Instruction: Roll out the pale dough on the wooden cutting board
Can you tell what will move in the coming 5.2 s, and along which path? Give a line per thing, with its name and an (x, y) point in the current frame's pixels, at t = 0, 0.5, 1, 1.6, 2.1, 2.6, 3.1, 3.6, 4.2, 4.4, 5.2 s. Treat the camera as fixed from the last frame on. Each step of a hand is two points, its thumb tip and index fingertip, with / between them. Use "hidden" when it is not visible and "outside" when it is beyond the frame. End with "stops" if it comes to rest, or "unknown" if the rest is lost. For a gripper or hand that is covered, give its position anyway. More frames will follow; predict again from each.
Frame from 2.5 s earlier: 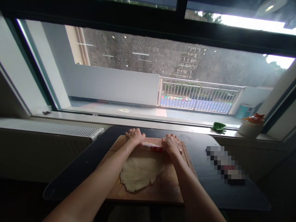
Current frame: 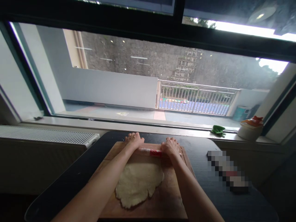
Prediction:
wooden rolling pin with red and white label: (152, 152) (151, 156) (152, 152) (151, 157) (153, 152) (150, 158) (152, 152) (151, 157) (152, 151) (153, 151) (152, 155)
left hand: (142, 138)/(139, 137) (140, 144)/(137, 145) (142, 139)/(139, 139) (142, 144)/(137, 144) (145, 137)/(140, 136) (140, 145)/(137, 146) (143, 136)/(139, 137) (141, 143)/(137, 142) (144, 135)/(139, 134) (144, 136)/(140, 134) (144, 142)/(140, 140)
right hand: (165, 143)/(167, 142) (166, 148)/(167, 149) (165, 144)/(167, 143) (166, 153)/(166, 152) (165, 144)/(167, 144) (165, 153)/(166, 154) (165, 144)/(166, 145) (165, 151)/(166, 152) (165, 143)/(167, 144) (165, 143)/(167, 143) (165, 147)/(166, 150)

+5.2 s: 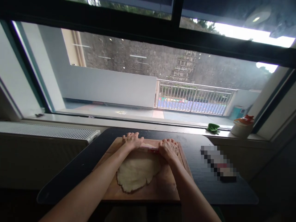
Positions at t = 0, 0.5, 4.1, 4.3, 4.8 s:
wooden rolling pin with red and white label: (150, 149) (150, 147) (151, 158) (154, 154) (152, 159)
left hand: (143, 137)/(138, 136) (142, 137)/(138, 136) (155, 140)/(151, 140) (158, 136)/(153, 136) (154, 141)/(150, 142)
right hand: (162, 142)/(163, 144) (162, 140)/(163, 141) (154, 167)/(158, 155) (157, 163)/(160, 156) (153, 174)/(156, 159)

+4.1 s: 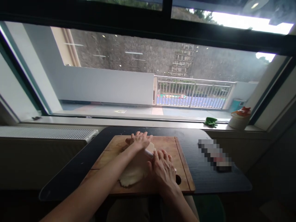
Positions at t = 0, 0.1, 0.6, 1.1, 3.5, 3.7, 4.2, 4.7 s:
wooden rolling pin with red and white label: (149, 154) (152, 150) (149, 155) (150, 153) (145, 152) (144, 153) (139, 158) (139, 157)
left hand: (152, 136)/(148, 136) (155, 132)/(151, 133) (151, 138)/(148, 138) (154, 137)/(151, 139) (145, 140)/(143, 138) (143, 141)/(142, 138) (132, 150)/(134, 146) (135, 150)/(136, 147)
right hand: (151, 162)/(155, 151) (154, 158)/(157, 151) (150, 168)/(153, 154) (154, 157)/(155, 154) (153, 147)/(156, 149) (152, 148)/(155, 150) (148, 153)/(151, 157) (152, 145)/(153, 148)

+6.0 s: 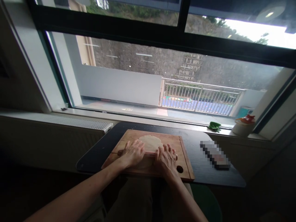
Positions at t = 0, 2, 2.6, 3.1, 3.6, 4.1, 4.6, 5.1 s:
wooden rolling pin with red and white label: (148, 154) (149, 149) (146, 149) (150, 146) stops
right hand: (158, 151)/(159, 150) (158, 141)/(159, 143) (161, 156)/(161, 155) (160, 156)/(159, 152) stops

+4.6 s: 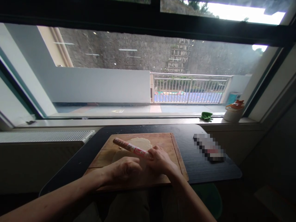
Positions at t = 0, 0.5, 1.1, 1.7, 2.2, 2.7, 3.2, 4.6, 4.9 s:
wooden rolling pin with red and white label: (136, 150) (137, 150) (141, 146) (140, 146) (139, 153) (139, 158) (138, 159) (137, 162) (141, 160)
left hand: (135, 174)/(133, 178) (138, 173)/(134, 176) (144, 168)/(139, 169) (140, 169)/(137, 174) (137, 149)/(134, 152) unknown
right hand: (148, 159)/(149, 158) (147, 159)/(149, 158) (148, 157)/(150, 154) (149, 157)/(151, 154) (151, 163)/(152, 162) (141, 182)/(144, 164) (142, 179)/(143, 163) (146, 185)/(141, 166) (147, 179)/(146, 166)

